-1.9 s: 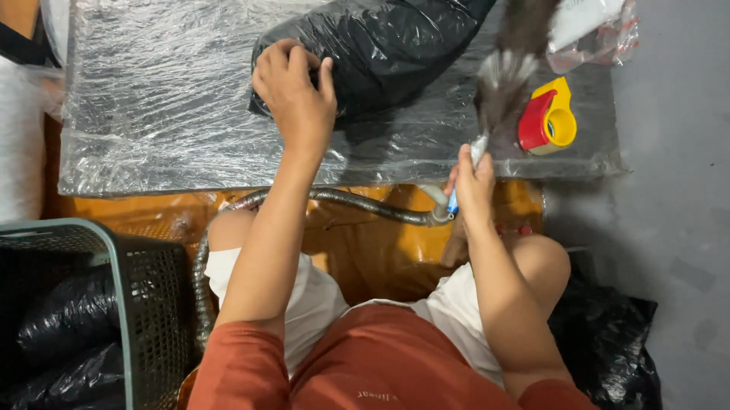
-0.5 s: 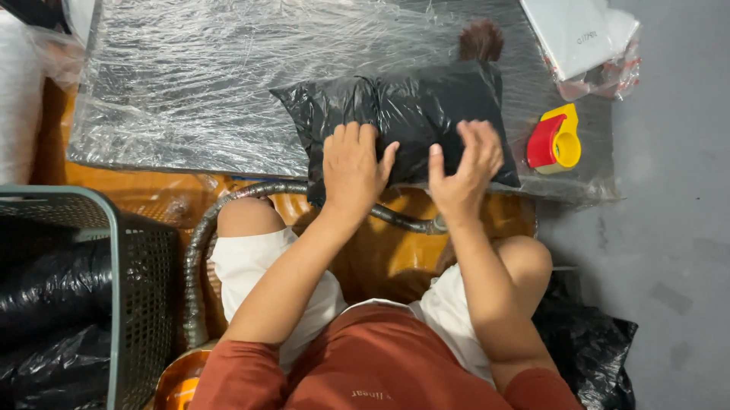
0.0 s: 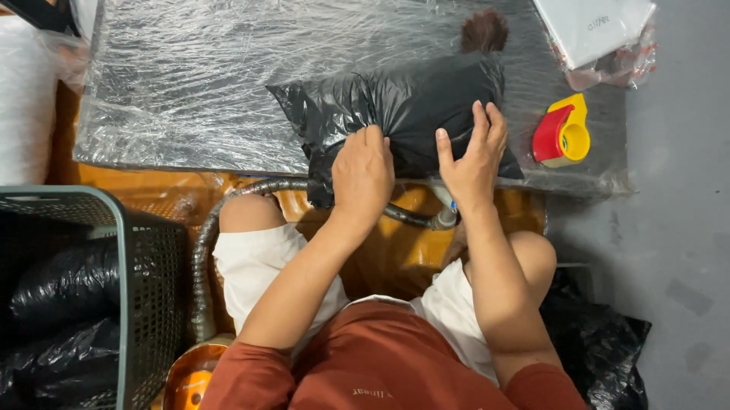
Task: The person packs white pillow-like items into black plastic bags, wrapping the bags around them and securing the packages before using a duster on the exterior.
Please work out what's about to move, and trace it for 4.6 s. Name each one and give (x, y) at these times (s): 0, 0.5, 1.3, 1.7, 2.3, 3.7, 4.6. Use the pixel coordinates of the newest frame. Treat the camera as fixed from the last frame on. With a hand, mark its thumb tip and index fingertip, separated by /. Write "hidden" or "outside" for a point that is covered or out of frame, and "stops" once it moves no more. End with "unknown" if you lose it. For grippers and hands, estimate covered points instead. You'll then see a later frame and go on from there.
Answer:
black plastic-wrapped package: (401, 120) (403, 122) (401, 122) (406, 121) (404, 123) (393, 133) (402, 42)
brown feather duster: (482, 36) (482, 36) (482, 36) (482, 36) (492, 60) (530, 119) (475, 54)
left hand: (387, 140)/(379, 150) (382, 137)/(370, 136) (369, 130)/(360, 132) (374, 129)/(374, 113) (373, 119)/(338, 78) (314, 149)/(300, 166) (329, 49)/(302, 20)
right hand: (438, 133)/(475, 105) (438, 134)/(474, 108) (473, 133)/(495, 112) (490, 154)/(487, 159) (501, 167)/(480, 171) (481, 215)/(500, 210) (448, 165)/(455, 155)

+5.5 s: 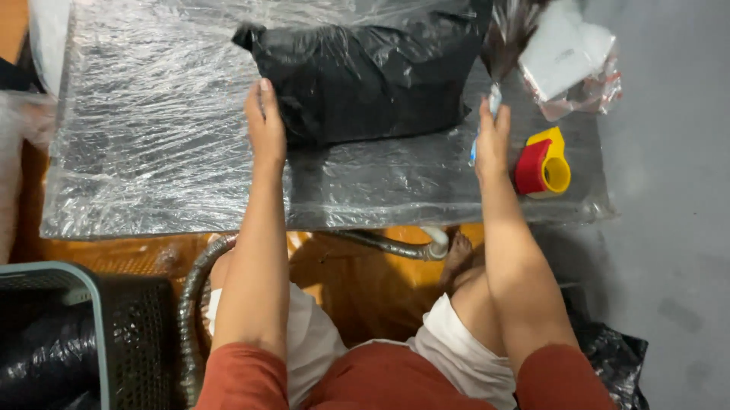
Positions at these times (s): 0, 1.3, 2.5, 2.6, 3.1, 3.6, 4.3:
black plastic-wrapped package: (365, 80) (332, 43) (336, 69) (337, 67) (332, 67) (334, 67) (335, 77)
brown feather duster: (506, 40) (372, 54) outside outside (342, 67) (413, 63) (451, 26)
left hand: (267, 85)/(261, 80) (277, 76)/(283, 90) (316, 91)/(282, 96) (316, 92)/(283, 101) (298, 94)/(282, 109) (286, 77)/(279, 99) (335, 131)/(263, 126)
right hand: (483, 96)/(482, 103) (385, 148)/(395, 151) (458, 55)/(454, 64) (452, 68)/(457, 74) (400, 164)/(402, 163) (404, 161)/(405, 167) (458, 128)/(451, 135)

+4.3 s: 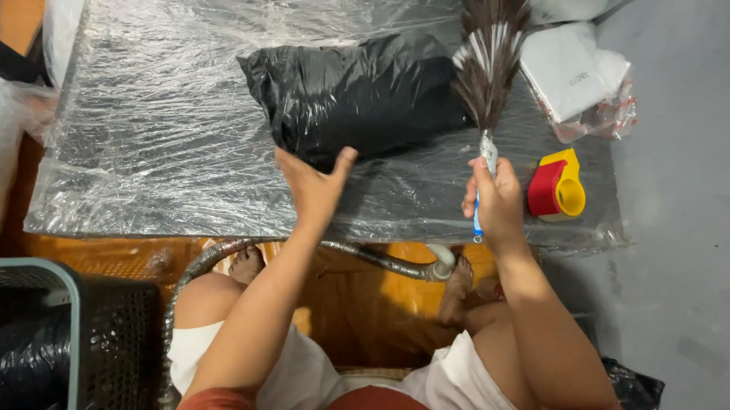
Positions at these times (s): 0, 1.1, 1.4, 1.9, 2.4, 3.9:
black plastic-wrapped package: (359, 98) (338, 84) (318, 91) (254, 115) outside hidden
brown feather duster: (490, 63) (404, 94) (449, 62) (438, 86) (444, 89) (459, 102)
left hand: (355, 152)/(283, 142) (302, 97)/(267, 102) (279, 95)/(259, 111) (180, 111)/(160, 114) outside unknown
right hand: (483, 159)/(474, 166) (405, 199)/(416, 196) (449, 170)/(454, 165) (450, 152)/(469, 155) (454, 148)/(474, 151) (463, 164)/(482, 164)

